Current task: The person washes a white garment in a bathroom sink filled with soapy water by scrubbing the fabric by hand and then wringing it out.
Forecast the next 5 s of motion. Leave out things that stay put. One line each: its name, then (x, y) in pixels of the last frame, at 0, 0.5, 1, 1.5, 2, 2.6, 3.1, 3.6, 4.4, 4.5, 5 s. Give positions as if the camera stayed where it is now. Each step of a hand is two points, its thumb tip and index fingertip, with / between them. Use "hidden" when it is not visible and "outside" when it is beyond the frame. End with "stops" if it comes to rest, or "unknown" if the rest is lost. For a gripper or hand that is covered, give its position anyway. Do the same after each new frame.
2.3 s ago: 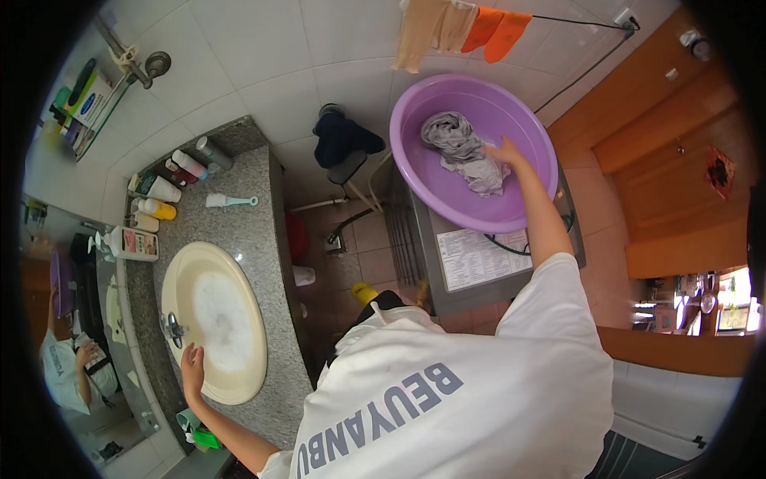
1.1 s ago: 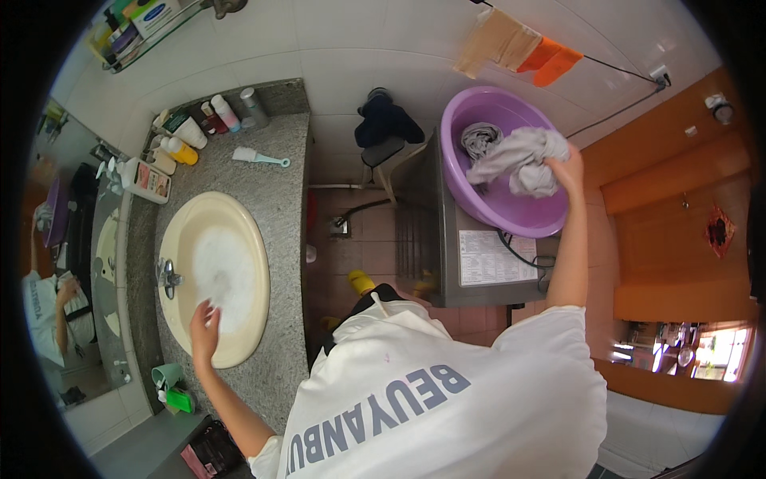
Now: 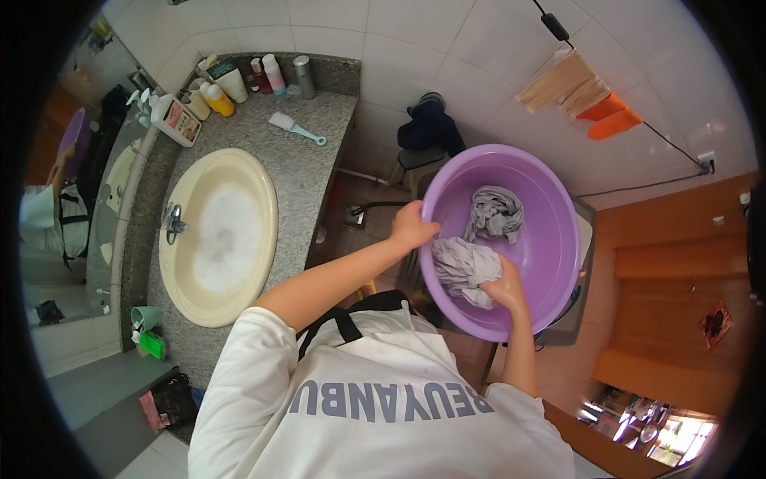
purple plastic basin: (502, 242) (423, 228) (384, 252) (384, 229) (390, 225) (391, 226) (392, 225) (389, 213) stops
white garment: (467, 269) (424, 266) (416, 265) (412, 243) (417, 233) (417, 234) (425, 228) (424, 203) (349, 200) (293, 194) (218, 254)
left hand: (435, 226)/(427, 211) (335, 235)/(336, 226) (312, 257)/(313, 255) (311, 230)/(313, 226) (321, 218)/(310, 215) (321, 221)/(309, 218) (322, 219)/(307, 215) (323, 239)/(321, 239) (189, 316)/(190, 310) (177, 322)/(178, 316) (212, 310)/(210, 307)
right hand: (478, 278)/(483, 255) (450, 269)/(455, 249) (436, 265)/(440, 253) (431, 252)/(438, 233) (434, 244)/(441, 224) (429, 241)/(441, 222) (429, 240)/(451, 218) (444, 215)/(458, 190) (386, 194)/(395, 164) (335, 189)/(342, 151) (227, 236)/(226, 211)

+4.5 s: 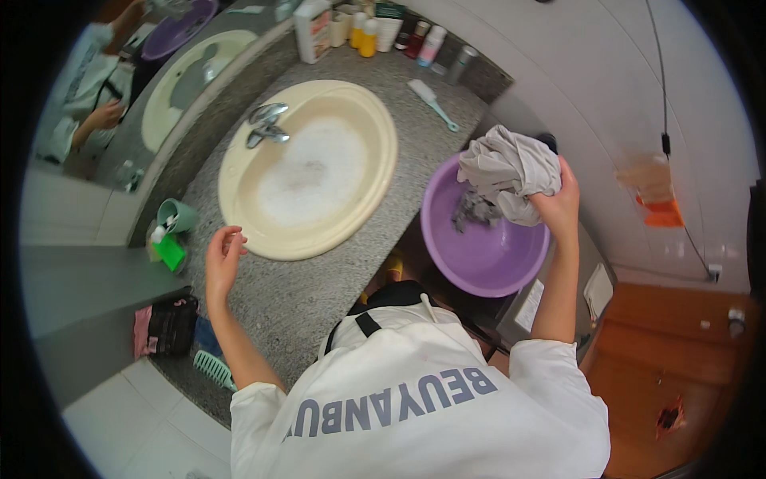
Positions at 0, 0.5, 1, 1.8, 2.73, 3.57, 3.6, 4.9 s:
white garment: (509, 171) (309, 183) (314, 195) (313, 202) (303, 176) (302, 200) (301, 201) (313, 192)
left hand: (240, 236)/(240, 230) (284, 239)/(278, 234) (308, 217)/(297, 197) (308, 215)/(300, 215) (276, 211)/(267, 209) (289, 205)/(293, 198) (288, 210)/(292, 198) (316, 211)/(309, 204)
right hand: (527, 184)/(542, 159) (326, 169)/(335, 145) (333, 205)/(331, 195) (321, 182)/(319, 180) (346, 135)/(354, 145) (310, 214)/(307, 205) (313, 211)/(311, 201) (327, 185)/(323, 165)

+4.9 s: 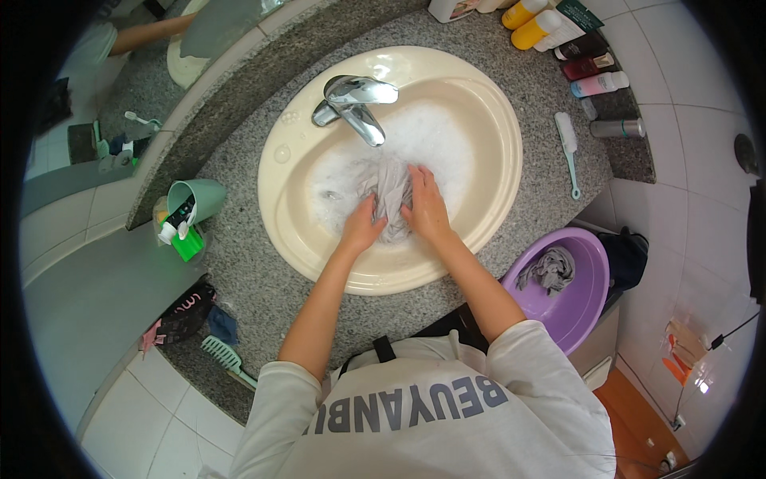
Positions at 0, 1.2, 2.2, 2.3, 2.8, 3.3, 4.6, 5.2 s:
white garment: (388, 194) (376, 193) (378, 191) (364, 192) (394, 189) (349, 201) (360, 189) (375, 198)
left hand: (383, 216)/(376, 201) (332, 242)/(323, 230) (339, 214)/(341, 209) (338, 216)/(341, 210) (335, 201)/(339, 203) (321, 184)/(343, 170) (344, 221)/(312, 192) (348, 193)/(347, 192)
right hand: (409, 195)/(414, 169) (422, 190)/(430, 164) (376, 227)/(371, 213) (377, 215)/(374, 202) (373, 196)/(375, 169) (357, 242)/(359, 205) (384, 204)/(383, 199) (406, 233)/(406, 229)

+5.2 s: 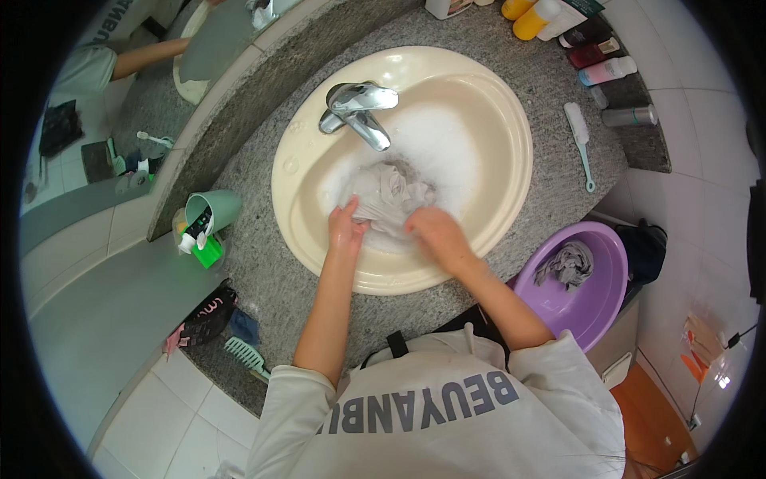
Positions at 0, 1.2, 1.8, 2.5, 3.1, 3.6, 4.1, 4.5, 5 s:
white garment: (385, 200) (386, 211) (396, 206) (384, 220) (391, 189) (383, 199) (381, 195) (342, 357) (392, 203)
left hand: (359, 197)/(359, 195) (372, 221)/(372, 203) (318, 237)/(316, 214) (265, 228)/(272, 225) (390, 218)/(388, 210) (371, 210)/(365, 200) (270, 208)/(266, 210) (76, 326)/(86, 324) (335, 201)/(334, 200)
right hand: (417, 233)/(416, 230) (392, 211)/(390, 194) (483, 185)/(481, 183) (496, 222)/(483, 208) (396, 206)/(401, 199) (399, 213)/(401, 205) (483, 148)/(488, 129) (705, 146)/(698, 103) (441, 168)/(437, 164)

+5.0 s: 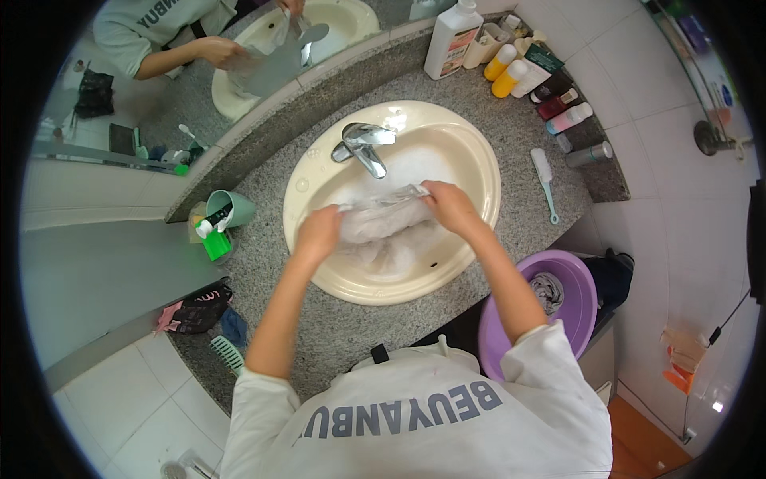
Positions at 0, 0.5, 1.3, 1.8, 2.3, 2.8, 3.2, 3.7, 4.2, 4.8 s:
white garment: (384, 222) (391, 230) (383, 213) (386, 193) (388, 216) (387, 223) (384, 221) (378, 206) (329, 243) (382, 228)
left hand: (339, 214)/(338, 215) (379, 242)/(375, 240) (298, 217)/(305, 211) (99, 163)/(139, 121) (306, 199)/(308, 192) (371, 242)/(373, 237) (372, 248)/(369, 248) (294, 211)/(299, 206) unknown
right hand: (426, 197)/(423, 195) (409, 233)/(411, 234) (462, 192)/(460, 182) (631, 93)/(625, 60) (469, 169)/(455, 154) (412, 232)/(408, 230) (398, 243)/(400, 236) (457, 192)/(461, 176) (663, 105)/(654, 35) (410, 229)/(407, 225)

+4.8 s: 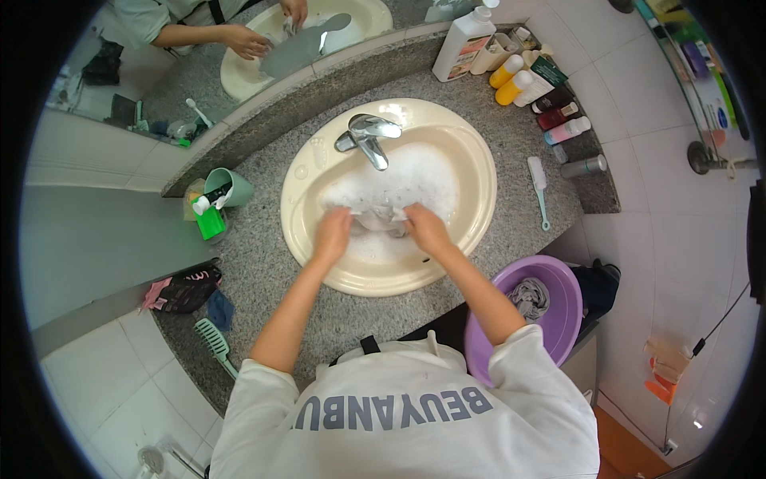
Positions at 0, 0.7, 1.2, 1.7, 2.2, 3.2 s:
white garment: (378, 220) (377, 220) (383, 202) (410, 192) (415, 214) (365, 235)
left hand: (349, 216)/(349, 214) (358, 238)/(357, 237) (292, 201)/(295, 203) (154, 143)/(188, 134) (149, 151)/(185, 135) (366, 251)/(367, 248)
right hand: (405, 224)/(403, 219) (398, 230)/(393, 225) (477, 186)/(476, 171) (620, 133)/(603, 115) (639, 124)/(600, 115) (392, 246)/(383, 238)

